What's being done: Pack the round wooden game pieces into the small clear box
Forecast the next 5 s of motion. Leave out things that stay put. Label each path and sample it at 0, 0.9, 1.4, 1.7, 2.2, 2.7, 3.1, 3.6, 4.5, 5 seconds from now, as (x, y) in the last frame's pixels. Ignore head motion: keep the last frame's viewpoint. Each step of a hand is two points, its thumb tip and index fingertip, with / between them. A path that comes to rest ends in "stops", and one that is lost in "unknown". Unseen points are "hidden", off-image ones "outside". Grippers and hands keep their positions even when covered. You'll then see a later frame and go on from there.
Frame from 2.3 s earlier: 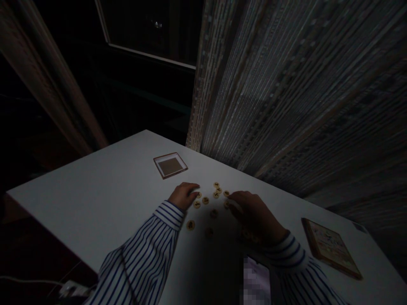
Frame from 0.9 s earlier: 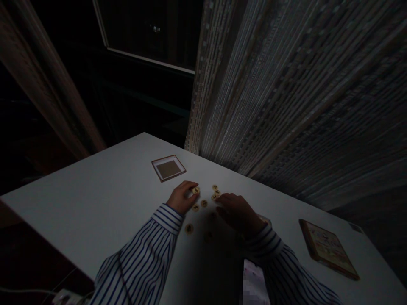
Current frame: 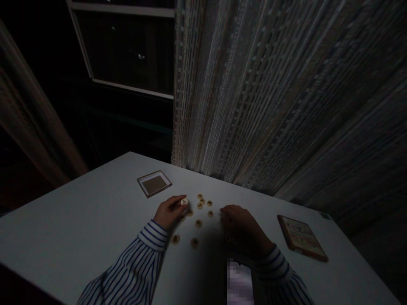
round wooden game piece: (184, 202) (222, 215) (235, 217) (237, 221) (236, 226) hidden hidden hidden hidden hidden
left hand: (188, 205)/(187, 197) (223, 221)/(222, 210) (235, 222)/(235, 213) (236, 226)/(237, 216) (238, 232)/(237, 224) (237, 229)/(237, 223) (239, 229)/(236, 224) (230, 234)/(231, 220) (227, 242)/(232, 224) (226, 241)/(230, 224)
right hand: (223, 218)/(219, 212) (245, 225)/(240, 220) (252, 225)/(246, 220) (252, 228)/(245, 222) (246, 233)/(240, 224) (242, 234)/(237, 225) (239, 235)/(235, 227) (243, 233)/(241, 225) (240, 232)/(237, 227) (239, 231)/(236, 229)

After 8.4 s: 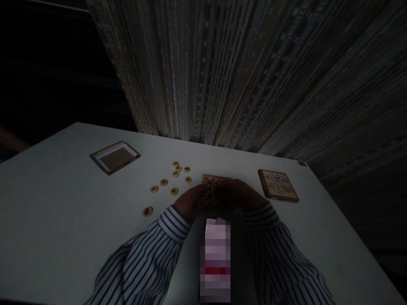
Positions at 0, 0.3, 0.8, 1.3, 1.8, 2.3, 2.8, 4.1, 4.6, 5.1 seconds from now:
left hand: (205, 203)/(209, 186) (205, 203)/(209, 186) (203, 205)/(208, 187) (202, 204)/(208, 186) (203, 204)/(208, 187) (203, 205)/(208, 187) (205, 204)/(208, 187) (170, 190)/(172, 189) (127, 191)/(130, 189) (151, 193)/(152, 184)
right hand: (218, 193)/(215, 193) (220, 192)/(213, 188) (234, 204)/(231, 192) (230, 207)/(225, 195) (230, 207)/(225, 196) (221, 199)/(218, 195) (218, 199)/(213, 194) (228, 192)/(225, 194) (202, 191)/(200, 194) (182, 193)/(181, 189)

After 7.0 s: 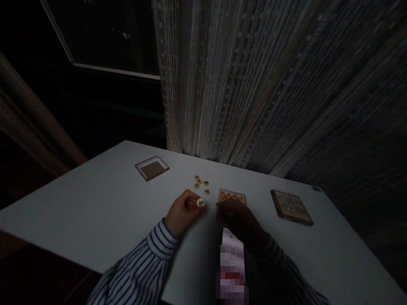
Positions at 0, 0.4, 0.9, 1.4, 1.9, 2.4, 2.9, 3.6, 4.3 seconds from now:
round wooden game piece: (200, 202) (215, 206) (225, 209) hidden hidden hidden hidden hidden hidden
left hand: (206, 208)/(199, 202) (219, 213)/(215, 203) (231, 214)/(223, 207) (238, 211)/(232, 209) (233, 209)/(230, 202) (226, 207)/(228, 202) (225, 207)/(225, 199) (217, 206)/(209, 186) (219, 197)/(219, 198)
right hand: (220, 210)/(215, 207) (230, 213)/(226, 215) (239, 216)/(234, 216) (239, 218)/(235, 211) (241, 217)/(239, 211) (240, 218)/(240, 213) (241, 219)/(241, 214) (241, 219)/(240, 212) (241, 216)/(239, 208)

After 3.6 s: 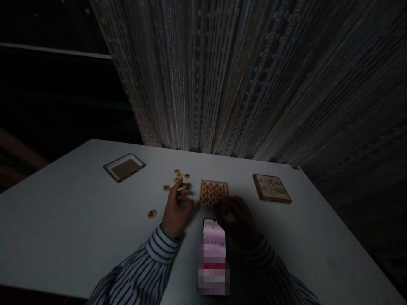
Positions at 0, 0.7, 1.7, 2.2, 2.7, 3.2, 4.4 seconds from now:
left hand: (193, 200)/(184, 180) (194, 191)/(196, 191) (198, 194)/(201, 192) (194, 191)/(194, 194) (195, 195)/(196, 193) (197, 198)/(198, 194) (198, 199)/(198, 194)
right hand: (218, 210)/(216, 203) (218, 207)/(215, 199) (212, 201)/(210, 196) (218, 195)/(215, 187) (220, 196)/(216, 190) (219, 197)/(215, 194) (218, 198)/(215, 199)

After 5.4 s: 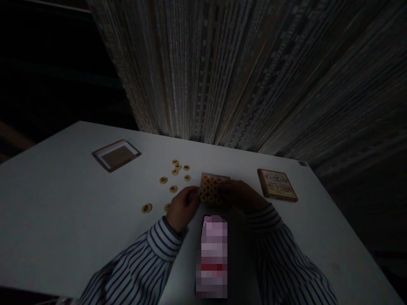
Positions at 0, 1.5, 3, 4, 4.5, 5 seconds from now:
left hand: (198, 195)/(199, 190) (198, 195)/(198, 190) (198, 195)/(198, 189) (198, 195)/(199, 190) (200, 202)/(201, 196) (203, 209)/(207, 201)
right hand: (221, 194)/(216, 193) (223, 193)/(218, 192) (218, 193)/(216, 193) (232, 194)/(225, 187) (231, 205)/(227, 196) (229, 206)/(226, 197)

